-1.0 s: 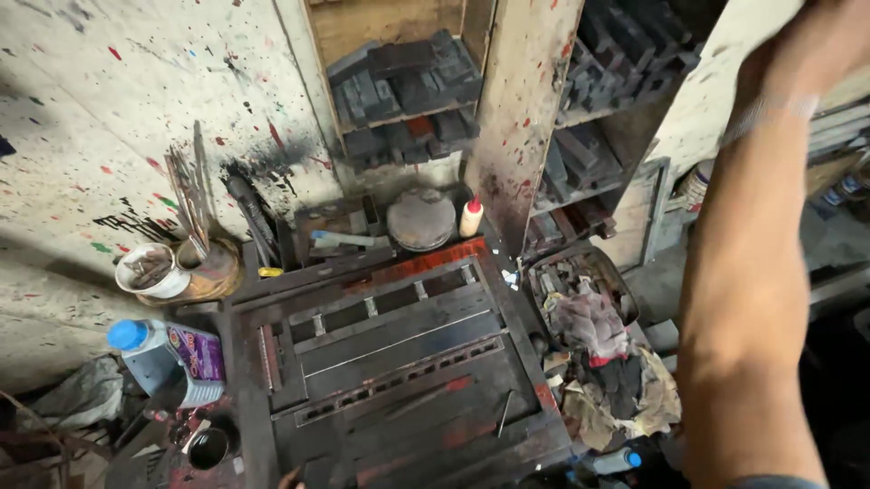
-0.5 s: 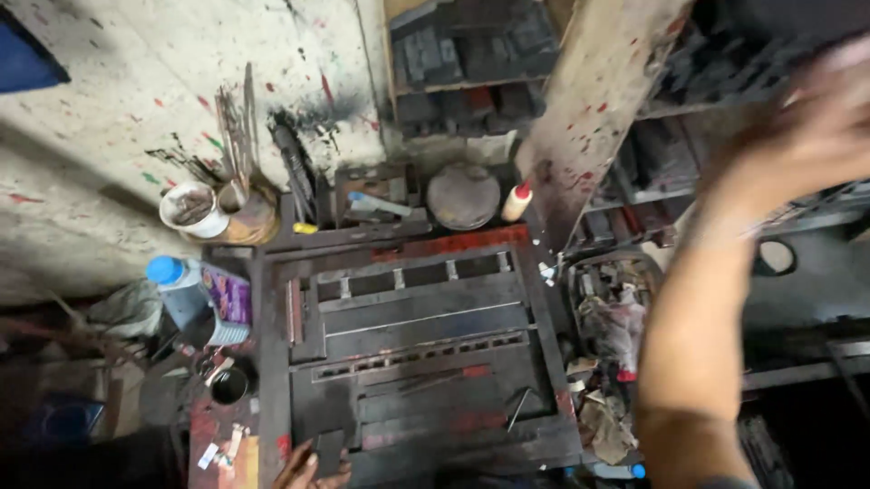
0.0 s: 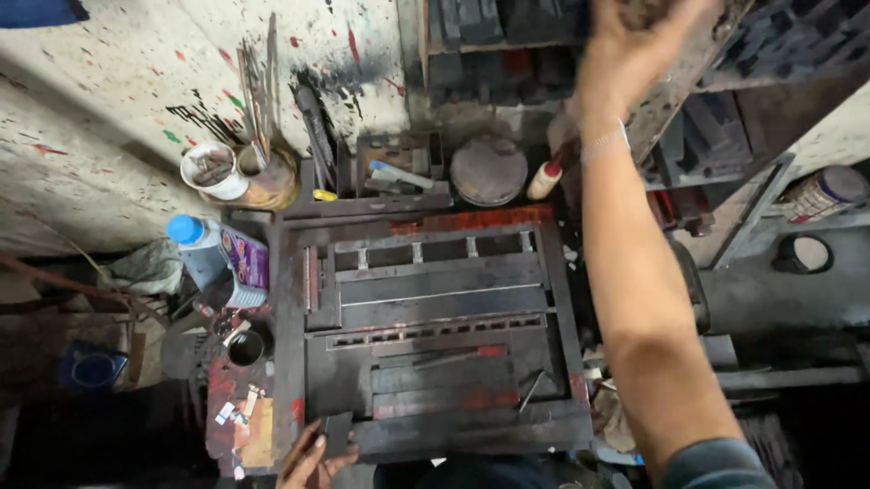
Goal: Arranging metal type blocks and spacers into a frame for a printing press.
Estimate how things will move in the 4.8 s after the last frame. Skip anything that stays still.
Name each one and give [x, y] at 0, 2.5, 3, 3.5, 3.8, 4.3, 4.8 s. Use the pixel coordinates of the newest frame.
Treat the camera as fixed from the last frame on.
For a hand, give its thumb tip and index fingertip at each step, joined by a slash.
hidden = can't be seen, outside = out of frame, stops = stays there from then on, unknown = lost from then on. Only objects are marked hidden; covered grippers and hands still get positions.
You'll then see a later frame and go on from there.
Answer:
small dark rectangular block: [336, 435] hidden hidden [389, 359] hidden hidden hidden
long dark spacer bar: hidden hidden outside [827, 286] [645, 375] [624, 339] [607, 249]
right hand: [595, 3]/outside outside outside [829, 313]/[810, 299] [686, 368]/[671, 360] [649, 334]/[668, 314] [613, 256]/[653, 233]

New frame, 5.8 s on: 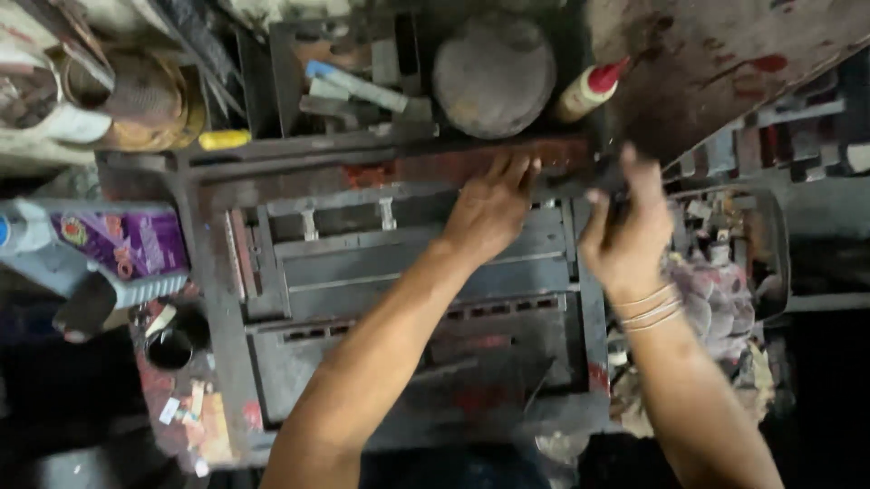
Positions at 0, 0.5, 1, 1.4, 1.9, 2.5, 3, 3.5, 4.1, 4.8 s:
small dark rectangular block: hidden hidden [452, 139] [432, 185] [440, 182] [440, 181] [432, 191] [348, 203] [357, 202] [354, 194]
long dark spacer bar: [587, 181] [587, 173] [659, 212] [595, 212] [483, 188] [493, 181] [517, 191] [474, 211] [381, 205] [369, 188]
left hand: [517, 193]/[531, 155] [515, 195]/[531, 157] [465, 180]/[446, 127] [450, 214]/[448, 170] [444, 210]/[451, 175] [433, 209]/[450, 173] [425, 212]/[419, 167] [360, 227]/[353, 185] [352, 226]/[365, 189] [351, 229]/[361, 187]
right hand: [613, 183]/[640, 142] [603, 183]/[625, 155] [660, 211]/[753, 189] [597, 217]/[663, 186] [506, 207]/[514, 164] [502, 195]/[507, 163] [527, 200]/[578, 164] [474, 218]/[515, 186] [408, 214]/[395, 180] [400, 210]/[382, 172]

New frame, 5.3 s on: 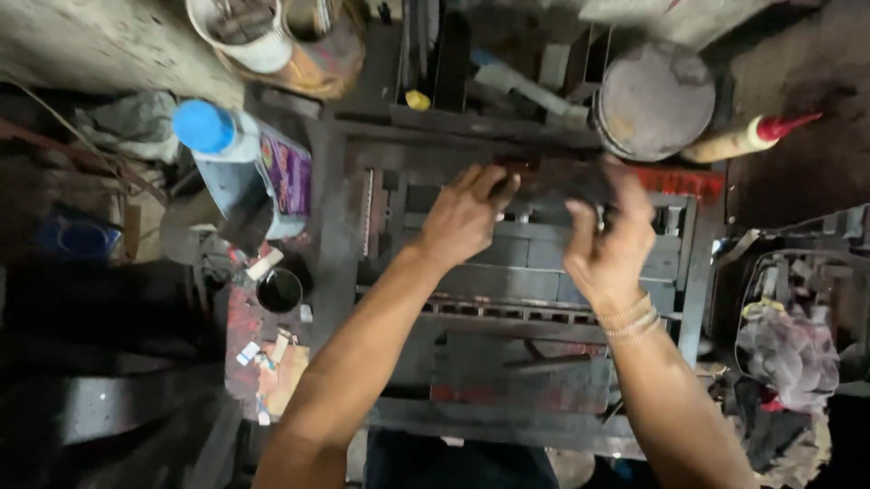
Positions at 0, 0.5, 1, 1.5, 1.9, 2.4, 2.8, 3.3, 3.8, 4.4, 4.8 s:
small dark rectangular block: [502, 189] [412, 181] [414, 185] [421, 182] [417, 177] [346, 188] [323, 222] [327, 222] [320, 213] [327, 264] [397, 338]
long dark spacer bar: [568, 187] [597, 215] [470, 197] [462, 182] [457, 169] [521, 179] [458, 215] [341, 215] [369, 190] [459, 252] [458, 351]
left hand: [493, 213]/[513, 179] [415, 208]/[424, 165] [407, 214]/[430, 175] [406, 214]/[429, 172] [407, 212]/[428, 172] [367, 208]/[351, 161] [326, 248]/[326, 199] [329, 247]/[326, 202] [326, 242]/[322, 197] [347, 294]/[335, 253] [408, 357]/[376, 333]
right hand: [578, 196]/[614, 162] [596, 216]/[660, 190] [481, 205]/[517, 175] [485, 199]/[484, 157] [478, 193]/[482, 152] [524, 198]/[590, 162] [467, 224]/[496, 184] [355, 225]/[329, 192] [389, 201]/[394, 169] [466, 264]/[505, 246] [467, 361]/[503, 337]

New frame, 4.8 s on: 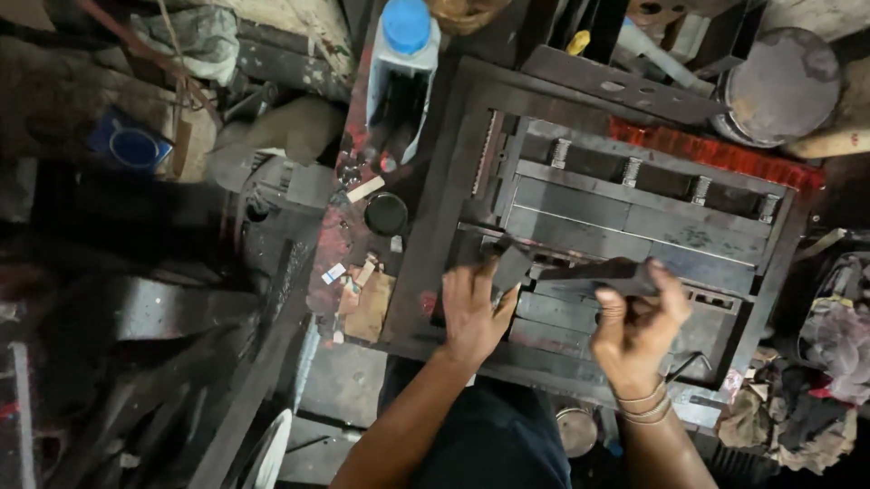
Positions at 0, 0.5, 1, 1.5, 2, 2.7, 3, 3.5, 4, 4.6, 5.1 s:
small dark rectangular block: [510, 268] [510, 268] [512, 269] [496, 264] [493, 270] [526, 275] [556, 264] [754, 338] [726, 326] [754, 327] [616, 269]
long dark spacer bar: [598, 280] [551, 255] [560, 229] [526, 256] [587, 222] [569, 260] [765, 261] outside [815, 347] outside [815, 313]
left hand: [513, 289]/[494, 257] [520, 280]/[498, 253] [519, 278]/[495, 251] [511, 277]/[481, 253] [515, 276]/[485, 255] [546, 288]/[523, 262] [568, 285]/[545, 257] [743, 356]/[743, 323] [724, 341]/[716, 309] [755, 353]/[739, 318] [608, 290]/[609, 252]
right hand: [602, 292]/[660, 270] [555, 258]/[565, 232] [554, 231]/[576, 194] [532, 251]/[555, 226] [592, 214]/[632, 169] [580, 258]/[585, 233] [757, 274]/[856, 261] outside [828, 364]/outside outside [820, 319]/outside

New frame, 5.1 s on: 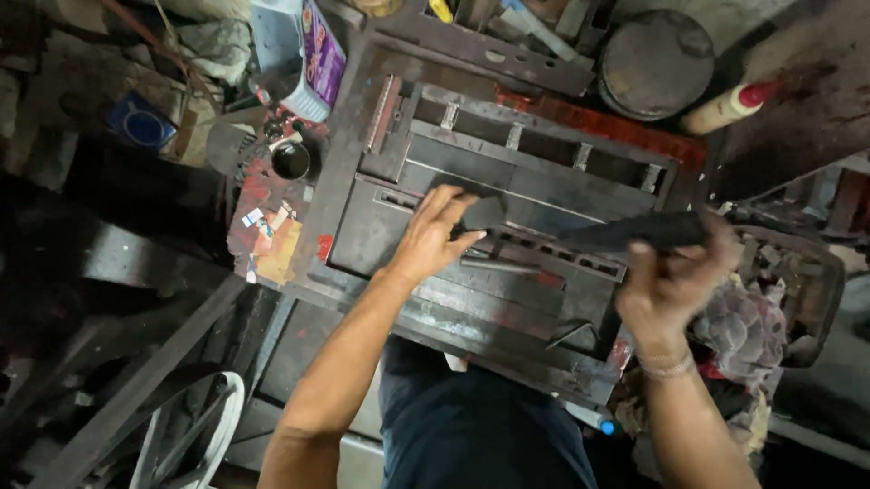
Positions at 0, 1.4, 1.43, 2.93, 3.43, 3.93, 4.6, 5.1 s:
small dark rectangular block: [483, 213] [373, 245] [359, 243] hidden hidden hidden hidden hidden
long dark spacer bar: [635, 234] [633, 280] [643, 288] [713, 439] [734, 430] outside hidden hidden
left hand: [480, 235]/[472, 195] [386, 258]/[355, 242] [372, 257]/[341, 245] unknown
right hand: [646, 243]/[710, 219] [649, 280]/[714, 256] [654, 291]/[727, 267] [732, 443]/[786, 471] [753, 432]/[808, 452] outside outside outside

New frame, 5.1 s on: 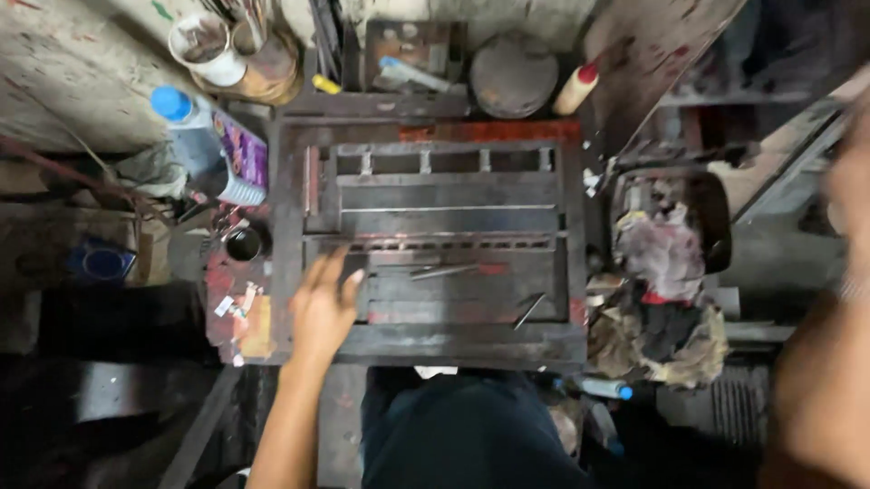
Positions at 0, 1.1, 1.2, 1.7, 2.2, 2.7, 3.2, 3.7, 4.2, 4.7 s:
L-shaped metal hex key: [530, 310] [530, 310] [530, 310] [567, 310] [444, 181] [303, 166] [308, 166] [365, 216] [422, 267] [430, 271]
left hand: [355, 275]/[343, 244] [423, 280]/[427, 218] [424, 278]/[428, 218] [423, 279]/[426, 218] [393, 226]/[384, 191] [386, 231]/[356, 198] [377, 226]/[352, 196] [381, 240]/[351, 205] [430, 323]/[410, 268] [435, 323]/[410, 262]
right hand: [821, 154]/[834, 135] [544, 303]/[552, 282] [551, 301]/[559, 284] [586, 297]/[590, 289] [473, 186]/[463, 171] [316, 158]/[308, 152] [336, 167]/[309, 164] [344, 189]/[346, 163] [427, 289]/[421, 264] [432, 273]/[423, 267]

